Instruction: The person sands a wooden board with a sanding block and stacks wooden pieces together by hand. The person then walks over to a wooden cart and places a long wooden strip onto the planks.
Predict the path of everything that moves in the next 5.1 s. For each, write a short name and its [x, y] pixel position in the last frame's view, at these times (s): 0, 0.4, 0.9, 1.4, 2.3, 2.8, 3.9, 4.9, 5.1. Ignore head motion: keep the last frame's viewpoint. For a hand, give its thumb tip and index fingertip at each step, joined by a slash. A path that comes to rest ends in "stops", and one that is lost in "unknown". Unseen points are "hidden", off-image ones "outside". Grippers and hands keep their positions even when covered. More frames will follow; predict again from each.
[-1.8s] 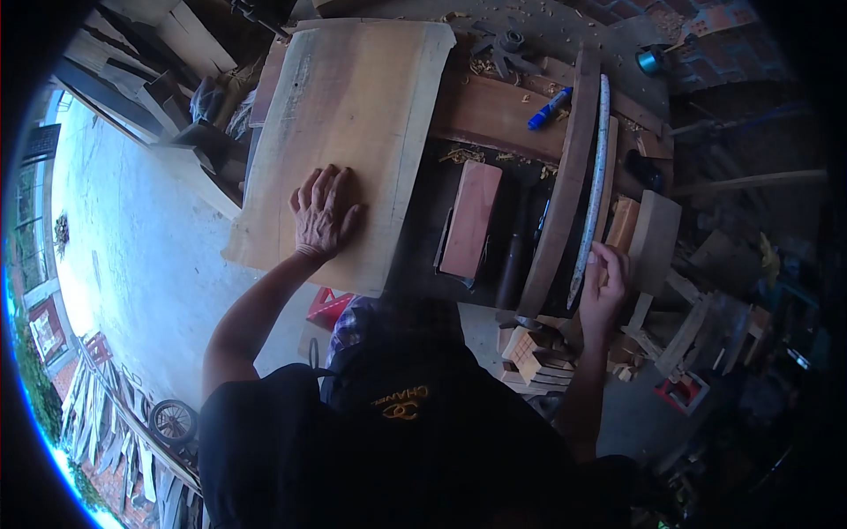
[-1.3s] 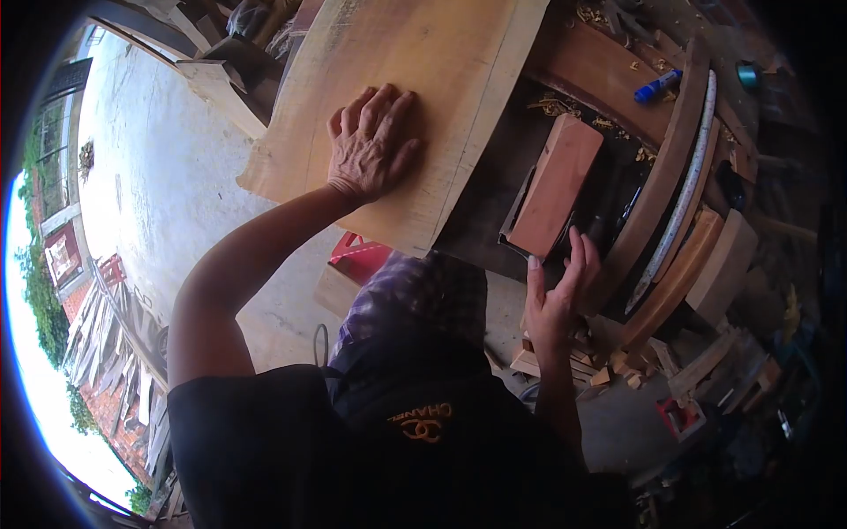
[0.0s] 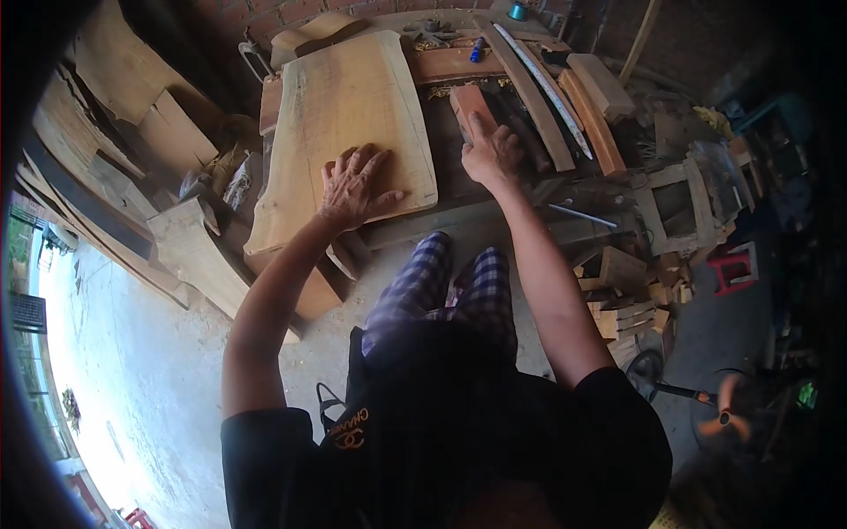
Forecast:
reddish wooden sanding block: [474, 116] [477, 122] [438, 149] [400, 105] [409, 143] [407, 154] [408, 170] [398, 77] [430, 175]
left hand: [398, 194]/[381, 152] [394, 221]/[380, 169] [394, 211]/[366, 170] [411, 86]/[408, 93] [392, 100]/[396, 101] [387, 123]/[376, 105] [399, 145]/[380, 108] [401, 54]/[407, 45] [439, 135]/[437, 127]
right hand: [468, 145]/[477, 113] [464, 154]/[478, 123] [429, 190]/[436, 153] [387, 124]/[405, 97] [381, 149]/[408, 92] [384, 172]/[425, 117] [395, 188]/[425, 149] [393, 74]/[409, 52] [412, 171]/[432, 144]

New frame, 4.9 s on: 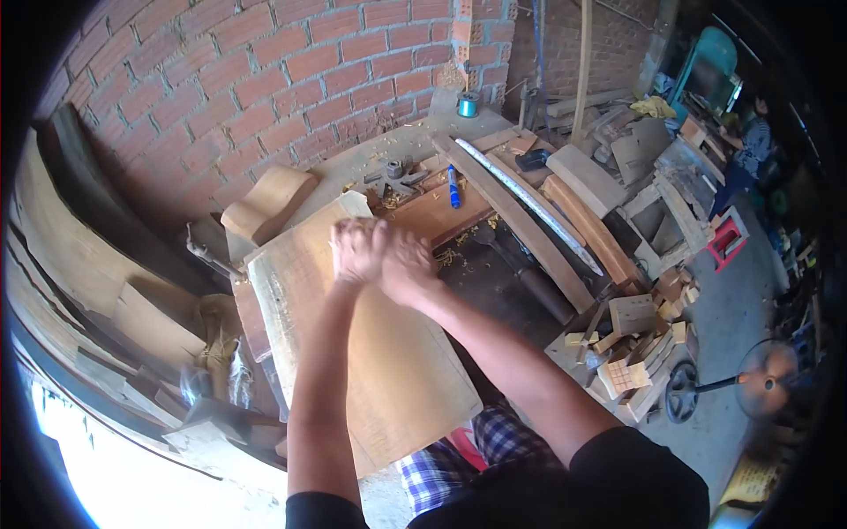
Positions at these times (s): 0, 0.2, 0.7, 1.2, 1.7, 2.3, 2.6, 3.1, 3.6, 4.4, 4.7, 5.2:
reddish wooden sanding block: [380, 254] [461, 380] [374, 228] [408, 293] [388, 309] [389, 309] [435, 443] [333, 219] [394, 429] [282, 276] [373, 448] [311, 352]
left hand: [381, 237]/[383, 222] [474, 362]/[463, 344] [380, 218]/[374, 206] [404, 268]/[402, 257] [390, 287]/[384, 280] [390, 282]/[380, 277] [446, 431]/[430, 412] [330, 192]/[328, 193] [393, 411]/[377, 394] [276, 250]/[274, 249] [374, 437]/[362, 423] [306, 330]/[305, 323]
right hand: [380, 264]/[388, 228] [450, 393]/[461, 358] [362, 235]/[370, 220] [397, 309]/[407, 282] [378, 324]/[388, 303] [384, 332]/[396, 304] [420, 457]/[425, 421] [326, 225]/[331, 213] [381, 439]/[380, 403] [276, 291]/[282, 267] [362, 472]/[371, 437] [306, 372]/[317, 347]

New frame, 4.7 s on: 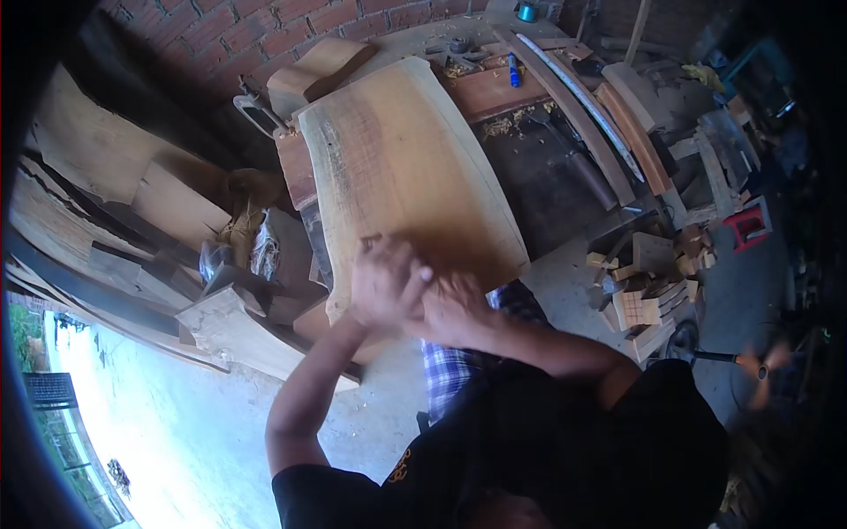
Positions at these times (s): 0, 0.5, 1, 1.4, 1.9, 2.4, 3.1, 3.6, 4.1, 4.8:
reddish wooden sanding block: [421, 291] [366, 187] [379, 231] [432, 301] [413, 284] [409, 233] [461, 254] [420, 152] [469, 192] [505, 236]
left hand: [429, 271]/[414, 260] [367, 160]/[363, 158] [380, 210]/[375, 206] [431, 273]/[422, 260] [427, 247]/[412, 244] [413, 192]/[405, 192] [467, 226]/[451, 221] [415, 114]/[407, 119] [481, 157]/[469, 159] [514, 207]/[503, 204]
right hand: [403, 323]/[418, 283] [358, 207]/[372, 184] [367, 260]/[379, 221] [420, 329]/[427, 288] [407, 303]/[405, 250] [396, 245]/[394, 199] [445, 282]/[454, 242] [401, 168]/[412, 122] [452, 211]/[473, 168] [482, 263]/[500, 218]

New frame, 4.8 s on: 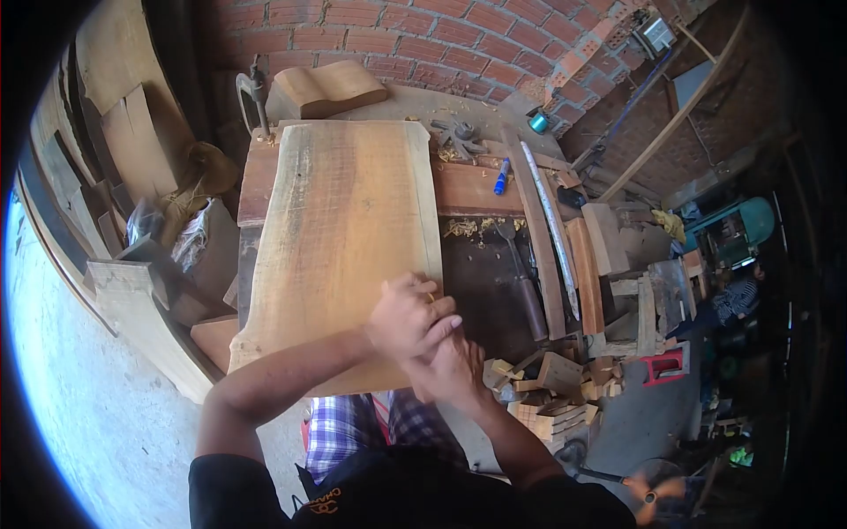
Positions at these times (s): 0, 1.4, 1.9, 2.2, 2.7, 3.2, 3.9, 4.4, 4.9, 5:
reddish wooden sanding block: [433, 344] [415, 147] [433, 374] [421, 214] [419, 180] [430, 326] [448, 350] [456, 376] [452, 256] [455, 275]
left hand: [453, 323]/[442, 313] [429, 110]/[418, 117] [459, 360]/[443, 345] [442, 192]/[434, 188] [441, 146]/[425, 146] [451, 309]/[440, 299] [474, 334]/[466, 325] [482, 355]/[470, 347] [478, 218]/[463, 220] [480, 239]/[464, 237]
right hand: [401, 361]/[433, 323] [399, 146]/[423, 120] [402, 386]/[432, 351] [396, 222]/[428, 202] [403, 186]/[425, 157] [401, 342]/[434, 303] [420, 367]/[451, 328] [431, 393]/[461, 353] [435, 260]/[467, 230] [434, 282]/[467, 246]

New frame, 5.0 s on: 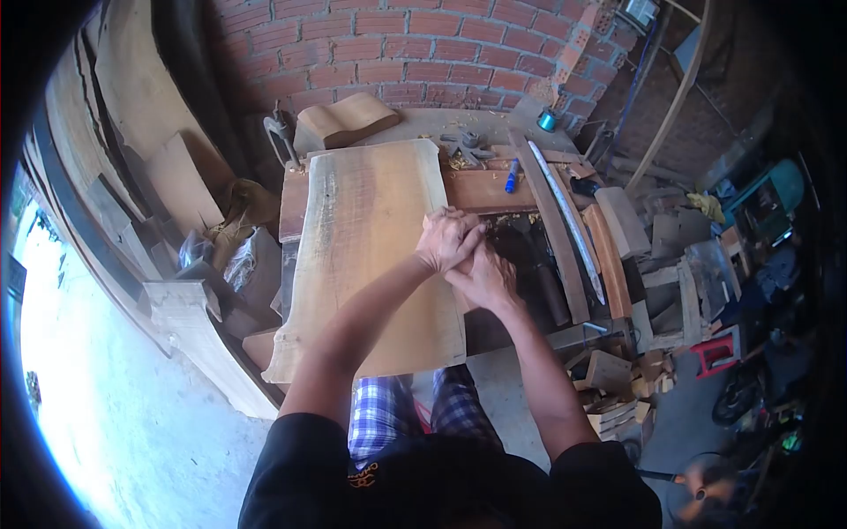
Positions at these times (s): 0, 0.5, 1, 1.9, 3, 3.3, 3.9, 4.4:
reddish wooden sanding block: [466, 264] [398, 290] [379, 199] [341, 238] [353, 374] [332, 269] [359, 365] [337, 245]
left hand: [482, 229]/[470, 230] [404, 256]/[394, 259] [379, 159]/[374, 164] [338, 192]/[336, 198] [348, 349]/[346, 338] [332, 236]/[329, 238] [356, 332]/[350, 326] [336, 202]/[331, 206]
right hand: [448, 272]/[476, 238] [378, 306]/[405, 268] [360, 204]/[381, 169] [321, 247]/[342, 211] [338, 397]/[347, 343] [316, 287]/[334, 249] [345, 385]/[354, 330] [322, 257]/[334, 219]

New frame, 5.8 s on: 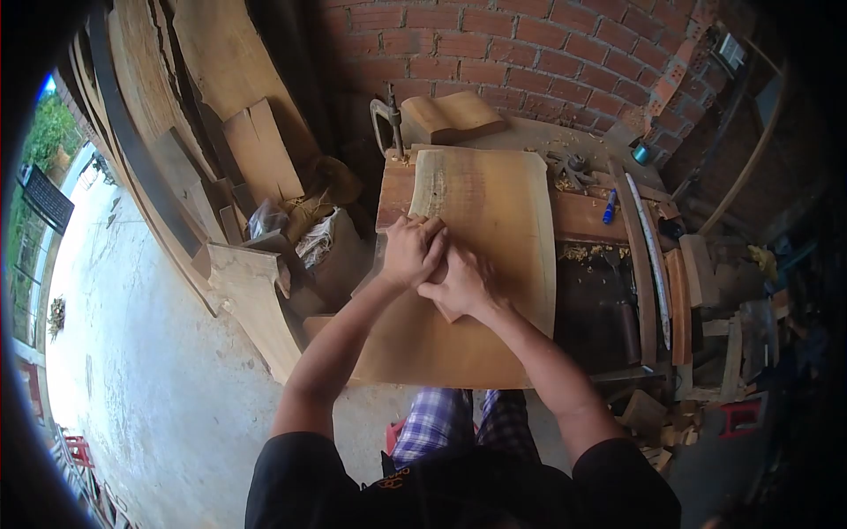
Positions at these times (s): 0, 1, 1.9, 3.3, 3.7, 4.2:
reddish wooden sanding block: [438, 274] [472, 207] [452, 246] [535, 273] [670, 283] [673, 288]
left hand: [445, 235]/[438, 233] [485, 171]/[480, 172] [459, 209]/[454, 209] [464, 305]/[453, 267] [456, 394]/[443, 348] [404, 400]/[401, 388]
right hand: [422, 290]/[442, 242] [460, 216]/[480, 182] [435, 259]/[455, 227] [525, 291]/[554, 267] [657, 287]/[681, 289] [659, 301]/[683, 299]

